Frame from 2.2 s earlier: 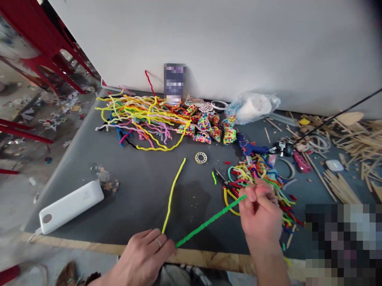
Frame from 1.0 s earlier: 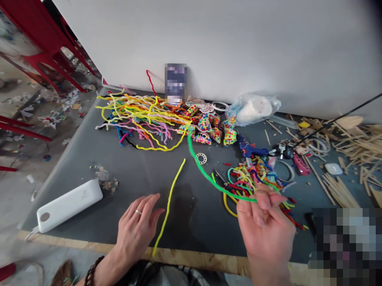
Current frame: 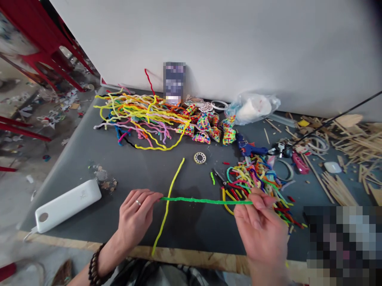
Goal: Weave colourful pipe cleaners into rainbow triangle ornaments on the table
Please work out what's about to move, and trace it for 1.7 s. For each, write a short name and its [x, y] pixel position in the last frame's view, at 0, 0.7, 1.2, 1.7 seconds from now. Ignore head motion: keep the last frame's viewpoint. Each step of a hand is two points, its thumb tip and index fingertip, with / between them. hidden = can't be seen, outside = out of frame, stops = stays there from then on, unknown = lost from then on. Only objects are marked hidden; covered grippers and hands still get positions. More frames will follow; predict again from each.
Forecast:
green pipe cleaner: [207, 202] [217, 209] [213, 212] [210, 204]
left hand: [153, 196]/[162, 196] [164, 215]/[167, 214] [156, 220]/[161, 233] [159, 221]/[161, 236]
right hand: [256, 198]/[267, 201] [269, 200]/[283, 206] [264, 190]/[274, 196] [252, 180]/[266, 182]

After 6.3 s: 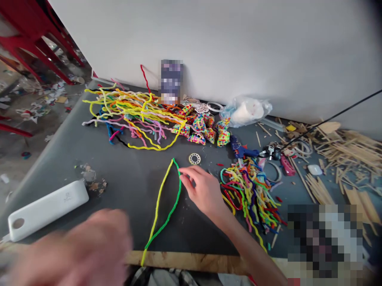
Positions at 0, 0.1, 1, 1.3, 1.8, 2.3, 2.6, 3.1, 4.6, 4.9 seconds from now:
pale pink pipe cleaner: hidden hidden hidden hidden hidden [178, 100] [217, 71] [203, 153] [152, 226] [151, 214]
lilac pipe cleaner: hidden hidden [162, 134] [156, 139] stops
right hand: [183, 175]/[178, 171] [176, 163]/[171, 160] [175, 142]/[176, 146] [169, 138]/[171, 140] [169, 118]/[165, 119] [172, 102]/[167, 108] [202, 82]/[194, 83] [196, 154]/[196, 151] [180, 216]/[181, 218] [186, 207]/[187, 213]

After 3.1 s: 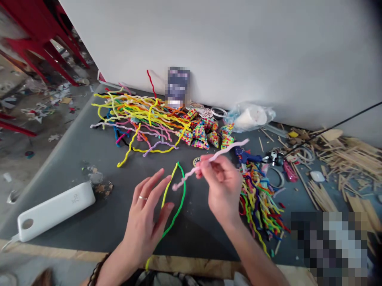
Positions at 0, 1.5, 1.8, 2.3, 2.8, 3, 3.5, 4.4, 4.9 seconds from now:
pale pink pipe cleaner: [210, 160] [159, 231] [157, 219] [159, 221] [164, 226] [161, 215] [167, 220] [175, 217] [166, 217]
left hand: [168, 202]/[170, 180] [176, 214]/[183, 221] [179, 220]/[188, 228] [176, 225]/[188, 235] [173, 223]/[183, 236] [176, 217]/[182, 235] [181, 222]/[185, 240] [177, 217]/[180, 230] [172, 216]/[177, 225]
right hand: [204, 161]/[203, 158] [186, 221]/[186, 223] [191, 211]/[192, 217] [194, 220]/[195, 227] [196, 221]/[198, 228] [198, 220]/[205, 227] [202, 222]/[210, 228] [209, 211]/[211, 224] [211, 219]/[209, 229]

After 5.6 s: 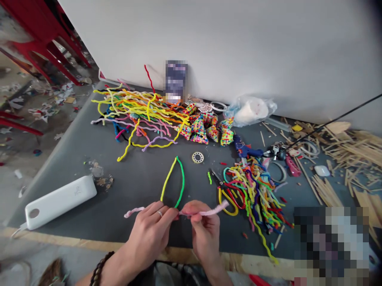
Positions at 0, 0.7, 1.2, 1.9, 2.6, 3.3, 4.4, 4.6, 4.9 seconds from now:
pale pink pipe cleaner: [180, 213] [185, 216] [188, 208] [206, 210] [203, 202] [222, 197] [231, 216] [234, 219] [217, 205]
left hand: [170, 213]/[177, 221] [170, 214]/[180, 225] [175, 211]/[181, 218] [168, 212]/[180, 221] [177, 212]/[176, 222] [166, 225]/[174, 235] [181, 218]/[179, 226] [177, 218]/[177, 226] [170, 223]/[173, 232]
right hand: [194, 213]/[187, 212] [197, 207]/[199, 219] [196, 210]/[193, 195] [185, 212]/[193, 214] [189, 206]/[188, 207] [194, 205]/[194, 217] [191, 208]/[192, 214] [198, 208]/[198, 213] [195, 203]/[194, 210]

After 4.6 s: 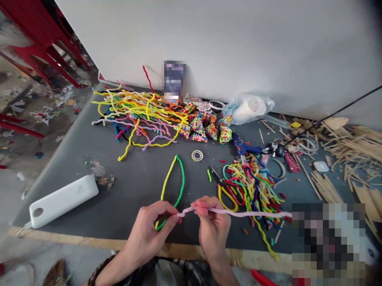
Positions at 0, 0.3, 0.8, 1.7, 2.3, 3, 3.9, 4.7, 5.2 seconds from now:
pale pink pipe cleaner: [233, 214] [216, 201] [242, 210] [235, 203] [222, 193] [214, 213] [210, 217] [197, 212] [178, 205]
left hand: [177, 214]/[177, 222] [171, 220]/[173, 228] [177, 228]/[180, 241] [180, 215]/[181, 231] [185, 227]/[174, 235] [168, 264]/[170, 271] [167, 272]/[169, 276] [175, 263]/[177, 272] [158, 210]/[155, 219]
right hand: [198, 204]/[198, 209] [195, 200]/[194, 207] [196, 199]/[196, 208] [201, 199]/[203, 210] [193, 201]/[190, 207] [231, 182]/[219, 189] [240, 168]/[235, 173] [212, 154]/[207, 157] [187, 183]/[190, 181]

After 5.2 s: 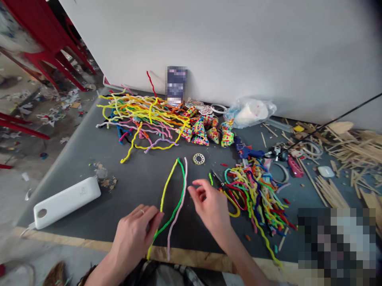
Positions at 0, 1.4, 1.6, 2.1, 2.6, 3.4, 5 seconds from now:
bright pink pipe cleaner: hidden [155, 127] [155, 127] [155, 127] [161, 122] [163, 125] [151, 216]
straightened yellow pipe cleaner: [162, 205] [169, 197] [170, 196] [168, 190] stops
left hand: [159, 213]/[157, 222] [167, 196]/[173, 185] [168, 197]/[172, 184] [167, 202]/[171, 188] [165, 198]/[170, 187] [167, 199]/[174, 188] [174, 212]/[181, 215]
right hand: [189, 186]/[192, 184] [186, 193]/[184, 185] [185, 190]/[184, 183] [170, 139]/[165, 139] [176, 126]/[175, 126] [201, 136]/[201, 139] [190, 213]/[187, 213]

